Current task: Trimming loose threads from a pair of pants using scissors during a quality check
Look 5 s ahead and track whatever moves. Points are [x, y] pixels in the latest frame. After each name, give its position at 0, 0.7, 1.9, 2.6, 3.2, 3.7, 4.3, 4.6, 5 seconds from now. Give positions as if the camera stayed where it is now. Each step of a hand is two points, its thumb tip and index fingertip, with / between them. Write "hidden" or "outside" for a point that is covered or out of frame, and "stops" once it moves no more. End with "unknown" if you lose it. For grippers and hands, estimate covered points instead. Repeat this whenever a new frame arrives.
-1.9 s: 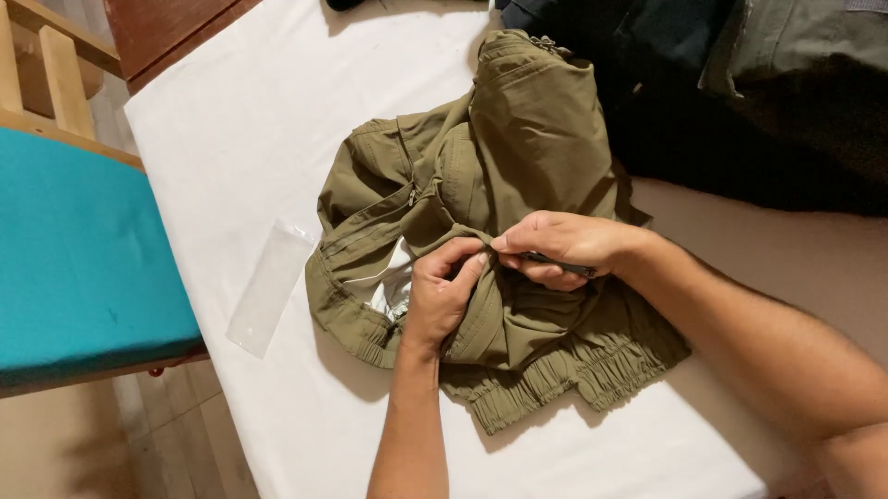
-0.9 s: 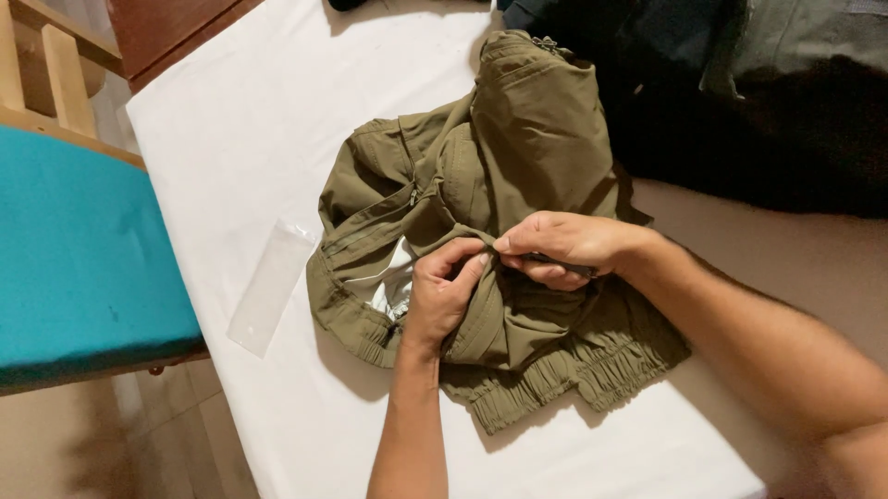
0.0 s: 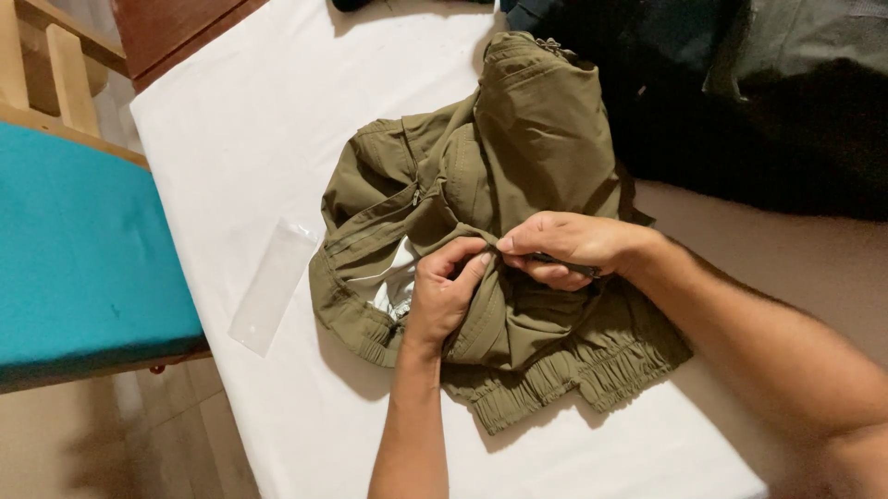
black thread snips: [565, 265] [565, 264] [569, 260] [567, 261] [564, 258] [565, 257] [567, 257] [566, 257] [548, 236]
right hand: [506, 245]/[520, 269] [507, 244]/[521, 267] [510, 241]/[527, 265] [508, 242]/[523, 265] [508, 242]/[524, 264] [509, 240]/[522, 263] [508, 243]/[522, 262] [509, 242]/[525, 262] [509, 212]/[520, 245]

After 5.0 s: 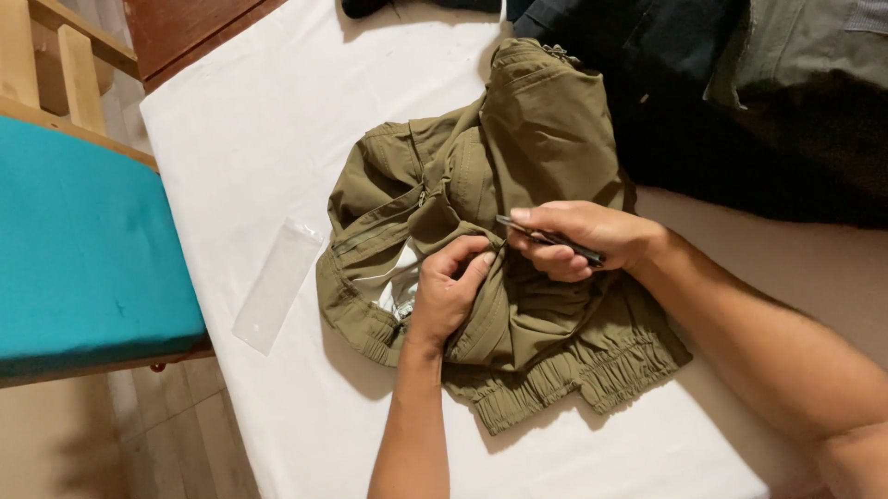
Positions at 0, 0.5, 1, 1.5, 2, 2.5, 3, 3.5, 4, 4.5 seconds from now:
olive green pants: [505, 225] [501, 226] [499, 228] [499, 230] [489, 229] [474, 233] stops
black thread snips: [551, 240] [510, 242] [517, 240] [518, 235] [521, 239] [517, 273] [504, 286] [500, 299] stops
left hand: [489, 252]/[497, 247] [478, 254]/[485, 259] [482, 261]/[485, 271] [482, 265]/[485, 278] [471, 269]/[480, 277] [458, 264]/[470, 272] [452, 269]/[461, 278] stops
right hand: [513, 215]/[523, 248] [480, 254]/[483, 260] [490, 259]/[493, 262] [502, 261]/[500, 264] [498, 263]/[497, 263] [520, 241]/[480, 283] [487, 254]/[482, 293] [487, 264]/[485, 302] stops

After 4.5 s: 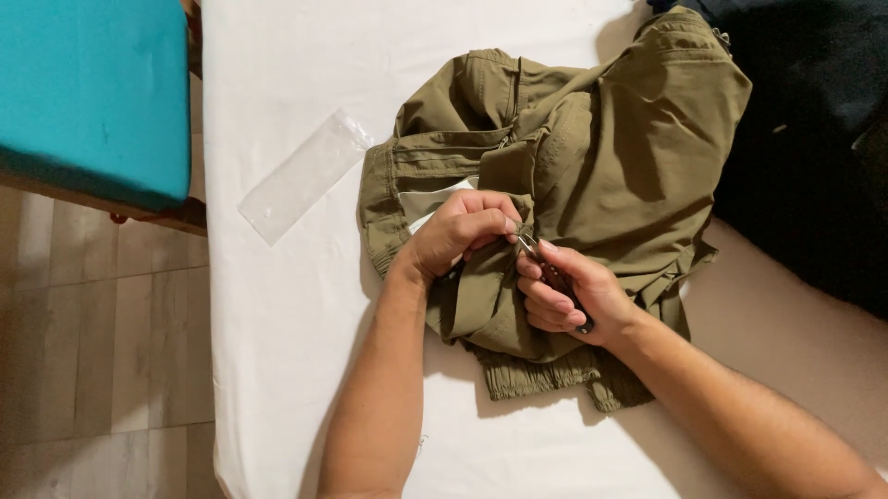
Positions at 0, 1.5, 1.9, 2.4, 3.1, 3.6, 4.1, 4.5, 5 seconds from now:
olive green pants: [558, 201] [558, 202] [557, 202] [557, 203] [557, 205] [558, 204] [554, 206] [557, 211] [557, 228]
black thread snips: [554, 277] [548, 274] [548, 274] [555, 236] [563, 232] [557, 237] [552, 242] [547, 253] [551, 322]
left hand: [513, 227]/[521, 236] [518, 230]/[527, 237] [518, 230]/[527, 237] [515, 234]/[523, 237] [496, 224]/[505, 231] [490, 213]/[493, 223] [467, 193]/[449, 205] [499, 249]/[488, 264] [431, 357]/[452, 352]
right hand: [547, 239]/[537, 271] [542, 245]/[534, 271] [541, 246]/[532, 270] [524, 247]/[531, 238] [537, 236]/[535, 238] [522, 250]/[530, 242] [519, 251]/[526, 253] [498, 265]/[515, 260] [534, 383]/[539, 347]

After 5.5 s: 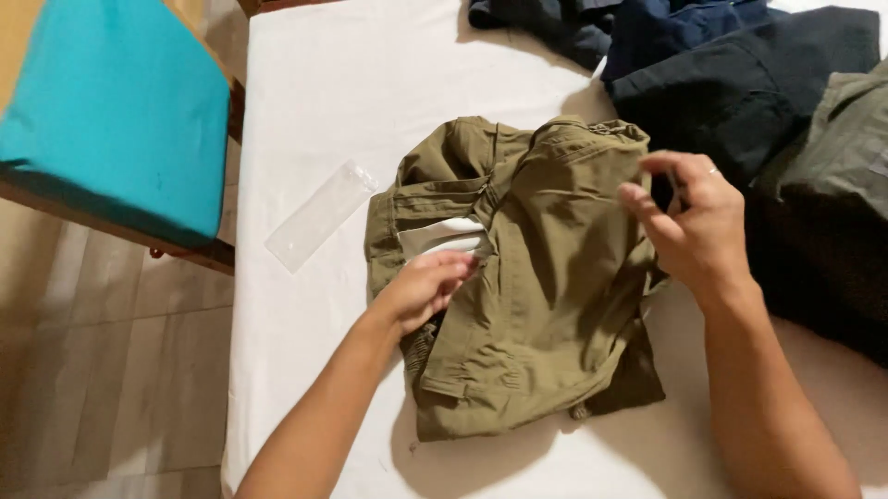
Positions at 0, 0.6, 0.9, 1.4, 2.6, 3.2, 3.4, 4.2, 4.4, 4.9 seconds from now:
olive green pants: [527, 270] [544, 270] [550, 244] [524, 275] [508, 255] [512, 248] [506, 248] [500, 239] stops
black thread snips: [676, 191] [753, 186] [695, 200] [634, 214] [463, 319] [468, 299] [478, 292] [465, 360] [462, 360] [462, 353]
left hand: [466, 270]/[476, 259] [554, 276]/[558, 290] [449, 203]/[435, 202] [477, 399]/[469, 350] [445, 322]/[444, 346] [446, 395]/[460, 360] [446, 395]/[459, 364] [429, 342]/[399, 366] [428, 334]/[404, 361] [428, 324]/[428, 342]
right hand: [629, 188]/[644, 165] [704, 194]/[711, 168] [734, 175]/[695, 166] [626, 223]/[629, 194] [466, 319]/[462, 340] [470, 301]/[472, 317] [481, 295]/[481, 314] [447, 367]/[464, 370] [447, 366]/[465, 371] [449, 358]/[467, 365]

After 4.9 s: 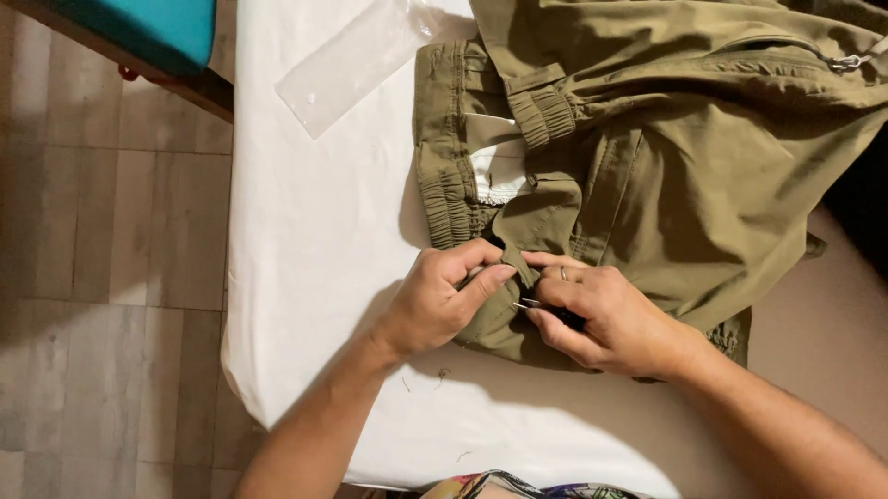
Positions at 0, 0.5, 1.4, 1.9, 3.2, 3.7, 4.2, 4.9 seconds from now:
black thread snips: [547, 309] [552, 305] [557, 298] [558, 294] [558, 291] [556, 288] [565, 288] [574, 290]
left hand: [507, 261]/[502, 284] [511, 258]/[510, 278] [512, 282]/[521, 272] [511, 279]/[511, 269] [522, 302]/[526, 282] [527, 303]/[531, 282] [517, 292]/[525, 276] [518, 285]/[530, 268]
right hand: [531, 313]/[547, 323] [536, 308]/[553, 320] [536, 303]/[559, 317] [538, 295]/[558, 312] [535, 295]/[551, 308] [538, 291]/[555, 305] [546, 282]/[556, 300] [537, 296]/[533, 282]

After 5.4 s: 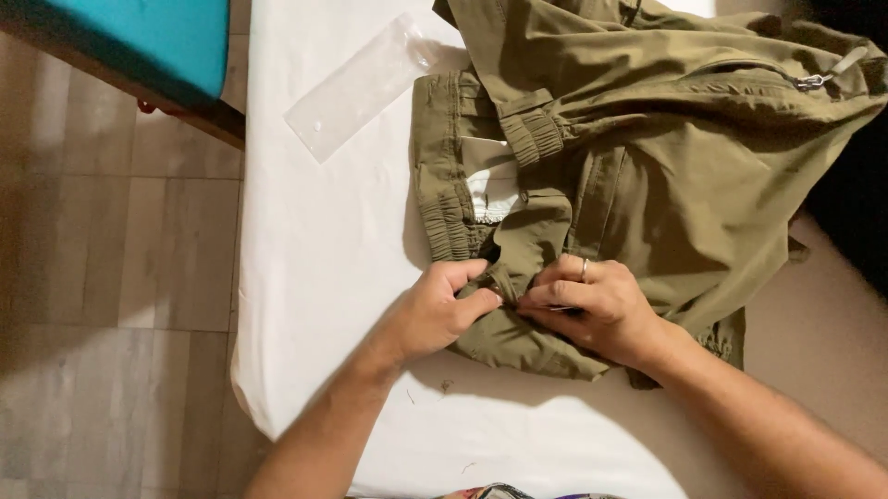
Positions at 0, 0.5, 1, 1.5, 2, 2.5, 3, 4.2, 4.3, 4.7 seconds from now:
black thread snips: [558, 308] [576, 297] [566, 279] [543, 290] [545, 297] stops
left hand: [511, 297]/[513, 296] [513, 302]/[493, 314] [516, 322]/[518, 301] [523, 312]/[513, 291] [523, 313]/[498, 288] [520, 312]/[499, 287] [513, 313]/[499, 289] [517, 308]/[508, 281] stops
right hand: [521, 304]/[528, 303] [553, 299]/[538, 289] [546, 274]/[547, 287] [533, 291]/[534, 293] [530, 299]/[534, 303] [530, 301]/[537, 306] [530, 303]/[540, 310] stops

